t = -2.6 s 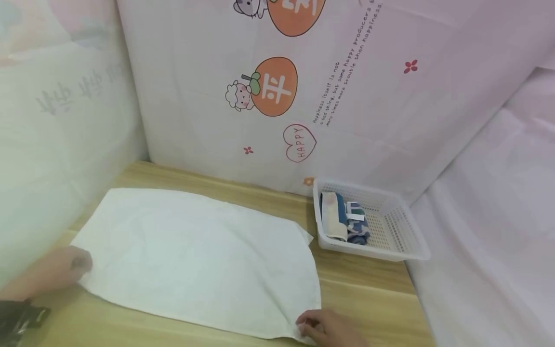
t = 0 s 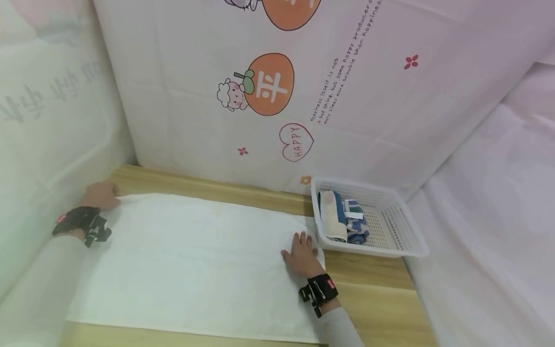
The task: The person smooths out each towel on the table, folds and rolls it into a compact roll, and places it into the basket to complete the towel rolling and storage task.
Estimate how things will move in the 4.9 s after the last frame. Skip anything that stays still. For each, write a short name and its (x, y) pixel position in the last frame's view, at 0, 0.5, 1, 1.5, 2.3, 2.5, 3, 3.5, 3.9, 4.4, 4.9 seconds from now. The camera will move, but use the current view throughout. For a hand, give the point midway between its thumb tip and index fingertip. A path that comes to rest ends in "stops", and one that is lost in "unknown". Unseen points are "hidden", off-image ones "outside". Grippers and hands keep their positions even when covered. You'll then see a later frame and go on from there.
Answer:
white towel: (198, 262) (196, 263) (198, 263) (199, 261) (201, 262) (197, 261) (195, 258) (200, 240) (199, 249) (198, 256) (196, 261)
left hand: (119, 200) (133, 198) (129, 200) (126, 183) (135, 195) (131, 194) (115, 178) (104, 166) (86, 203) (73, 251) (63, 267)

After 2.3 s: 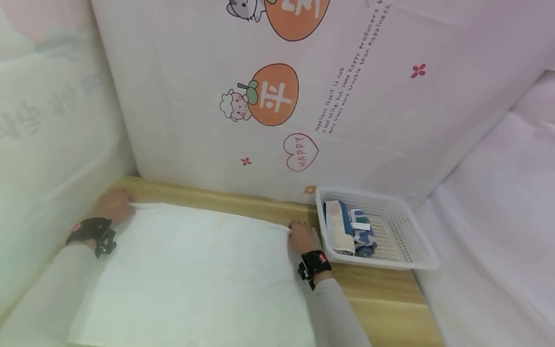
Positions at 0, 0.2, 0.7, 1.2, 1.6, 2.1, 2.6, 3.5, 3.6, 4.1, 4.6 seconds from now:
white towel: (204, 276) (199, 274) (198, 273) (203, 254) (202, 263) (201, 271) (199, 276) (196, 280) (196, 281) (197, 284) (191, 280)
left hand: (136, 206) (132, 206) (116, 190) (106, 178) (86, 217) (72, 267) (62, 284) (155, 300) (153, 300) (153, 315) (102, 266)
right hand: (295, 232) (294, 237) (307, 229) (323, 206) (322, 240) (335, 292) (333, 309) (327, 318) (329, 320) (327, 333) (306, 299)

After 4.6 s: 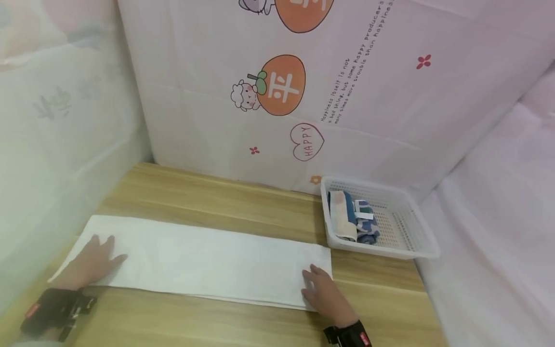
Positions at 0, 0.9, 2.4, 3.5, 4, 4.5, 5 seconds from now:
white towel: (201, 260) (200, 260) (249, 259) (267, 260) (266, 260) (257, 255) (261, 257)
left hand: (121, 244) (72, 257) (298, 278) (246, 276) (236, 247) (225, 266) (234, 291)
right hand: (309, 282) (304, 278) (300, 263) (327, 254) (296, 272) (288, 247) (288, 240)

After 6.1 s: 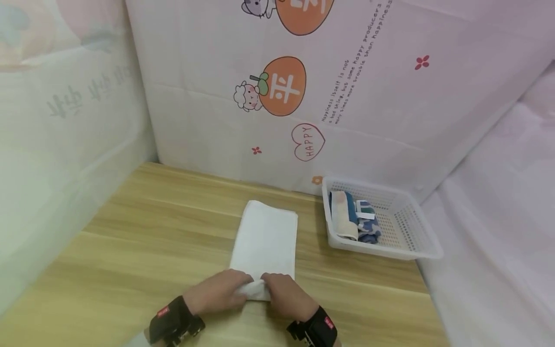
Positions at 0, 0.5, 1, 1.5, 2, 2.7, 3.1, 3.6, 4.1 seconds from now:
left hand: (255, 291) (256, 283) (254, 289) (256, 274) (256, 273) (257, 263) (254, 269) (254, 263) (257, 265)
right hand: (269, 290) (280, 294) (281, 290) (281, 285) (282, 274) (278, 275) (276, 266) (272, 268) (268, 263)

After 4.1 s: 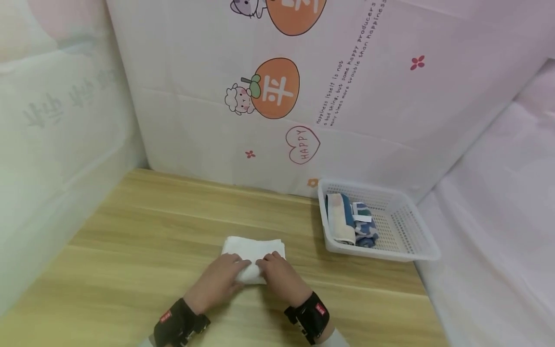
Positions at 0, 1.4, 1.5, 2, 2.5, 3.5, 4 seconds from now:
white towel: (253, 260) (253, 266) (252, 265) (253, 266) (298, 255) (394, 231) hidden
left hand: (252, 273) (255, 262) (255, 263) (256, 264) (294, 239) (341, 245) unknown
right hand: (264, 271) (264, 265) (265, 264) (265, 268) (313, 266) (402, 239) unknown

